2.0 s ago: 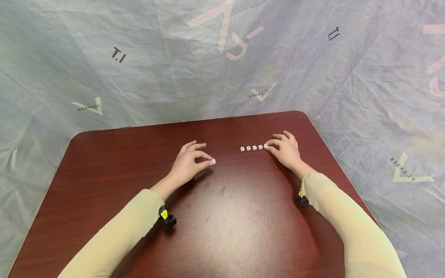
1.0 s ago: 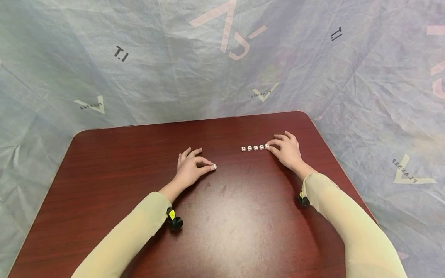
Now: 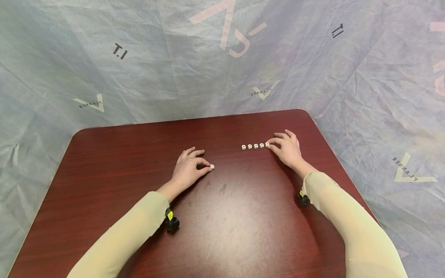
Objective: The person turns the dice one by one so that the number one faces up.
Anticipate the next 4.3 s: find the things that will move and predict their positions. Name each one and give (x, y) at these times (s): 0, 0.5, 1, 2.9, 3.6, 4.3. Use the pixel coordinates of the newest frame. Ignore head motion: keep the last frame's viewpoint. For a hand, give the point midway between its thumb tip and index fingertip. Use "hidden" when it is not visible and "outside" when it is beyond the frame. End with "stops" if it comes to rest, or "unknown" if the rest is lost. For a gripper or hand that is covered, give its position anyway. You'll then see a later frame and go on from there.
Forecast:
small white die: (212, 166) (211, 167) (211, 167) (213, 161) (214, 148) (215, 161)
left hand: (211, 169) (208, 168) (207, 168) (214, 162) (214, 149) (215, 162)

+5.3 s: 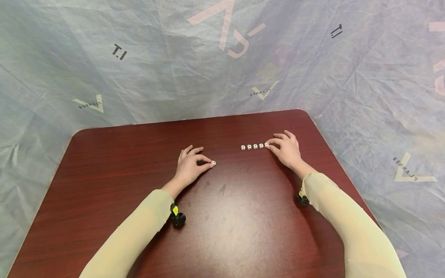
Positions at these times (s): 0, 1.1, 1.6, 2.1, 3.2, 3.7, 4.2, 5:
small white die: (213, 163) (212, 163) (212, 163) (213, 162) (214, 160) (213, 159) (213, 158) (228, 145)
left hand: (212, 165) (210, 166) (211, 165) (212, 165) (214, 163) (211, 161) (212, 159) (228, 146)

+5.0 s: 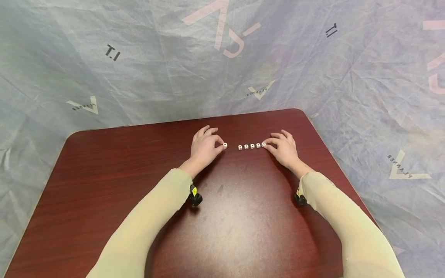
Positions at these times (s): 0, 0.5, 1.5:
small white die: (225, 145) (230, 147) (233, 147)

